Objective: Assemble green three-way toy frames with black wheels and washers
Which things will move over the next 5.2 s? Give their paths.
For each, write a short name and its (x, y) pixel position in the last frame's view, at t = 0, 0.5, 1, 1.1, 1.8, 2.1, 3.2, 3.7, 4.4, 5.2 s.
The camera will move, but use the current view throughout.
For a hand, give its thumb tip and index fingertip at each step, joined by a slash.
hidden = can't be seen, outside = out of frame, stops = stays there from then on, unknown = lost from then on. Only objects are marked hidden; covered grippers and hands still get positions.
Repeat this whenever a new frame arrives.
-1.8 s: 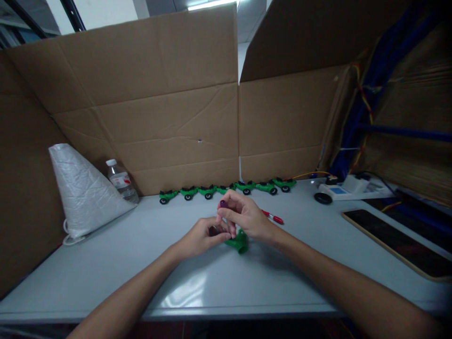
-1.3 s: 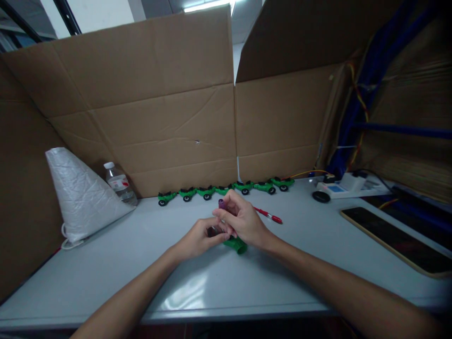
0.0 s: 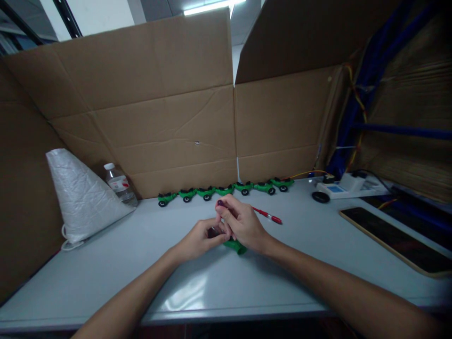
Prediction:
right hand: (218, 208)/(219, 216) (217, 208)/(219, 210) (218, 205)/(215, 210) (216, 207)/(216, 212) (214, 213)/(221, 215) (212, 214)/(223, 215) (218, 208)/(217, 206) (214, 213)/(220, 209) (213, 213)/(225, 209) (218, 209)/(221, 208)

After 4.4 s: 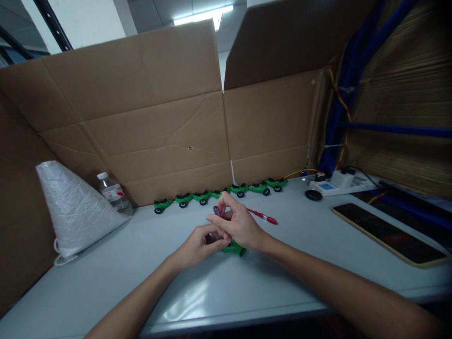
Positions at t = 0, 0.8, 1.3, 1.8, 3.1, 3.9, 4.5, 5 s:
purple-handled screwdriver: (220, 219) (218, 220) (219, 220) (226, 219) (222, 218) (219, 220) (226, 209) (244, 190)
left hand: (229, 243)/(226, 244) (229, 244)/(229, 244) (228, 244)/(229, 243) (228, 243)/(227, 244) (228, 244)/(228, 245) (228, 244)/(229, 244) (227, 244)/(226, 245) (217, 241)/(222, 240)
right hand: (208, 218)/(220, 214) (213, 214)/(216, 213) (211, 220)/(221, 215) (210, 225)/(218, 219) (212, 216)/(224, 211) (214, 212)/(215, 212) (221, 200)/(225, 199) (240, 189)/(241, 190)

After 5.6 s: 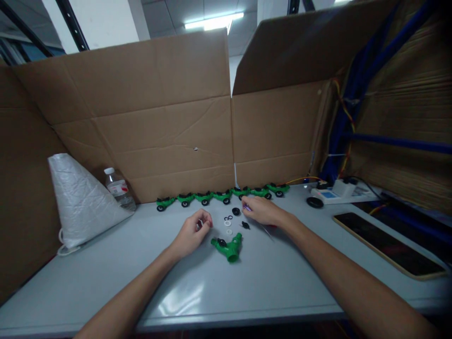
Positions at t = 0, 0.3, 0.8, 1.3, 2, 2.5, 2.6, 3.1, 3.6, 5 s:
purple-handled screwdriver: (253, 213) (257, 219) (255, 222) hidden hidden hidden hidden (254, 217) stops
green three-way frame: (229, 249) (229, 249) (229, 249) (229, 246) (205, 216) (209, 218) (211, 219) (214, 219) (211, 224) (208, 223)
small black wheel knob: (246, 225) (246, 225) (246, 225) (245, 224) (244, 219) (244, 215) (241, 210) (220, 210) stops
left hand: (210, 223)/(211, 226) (211, 223)/(212, 227) (222, 233)/(221, 232) (235, 266)/(229, 245) (219, 226)/(207, 218) (210, 214)/(210, 219) (213, 217)/(212, 221) (216, 221)/(220, 213) (213, 218)/(217, 218) (208, 211)/(217, 216)
right hand: (244, 211)/(244, 209) (246, 214)/(247, 211) (247, 212)/(248, 206) (240, 219)/(245, 218) (244, 224)/(245, 222) (244, 216)/(243, 213) (241, 211)/(241, 209) (219, 210)/(215, 210) stops

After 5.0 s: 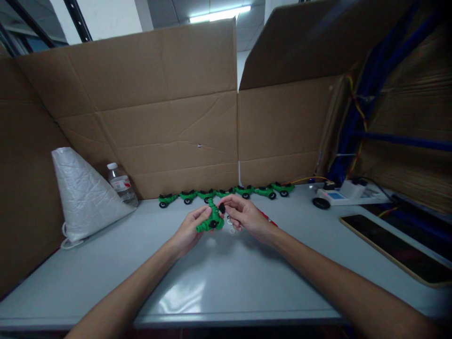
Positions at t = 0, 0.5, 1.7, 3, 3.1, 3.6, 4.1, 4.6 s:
left hand: (212, 209)/(220, 214) (213, 210)/(219, 211) (215, 213)/(215, 215) (215, 213)/(211, 218) (215, 214)/(211, 219) (214, 215)/(213, 218) (216, 217)/(217, 216) (216, 215)/(214, 218)
right hand: (223, 208)/(219, 206) (223, 208)/(220, 206) (222, 213)/(217, 210) (219, 212)/(223, 214) stops

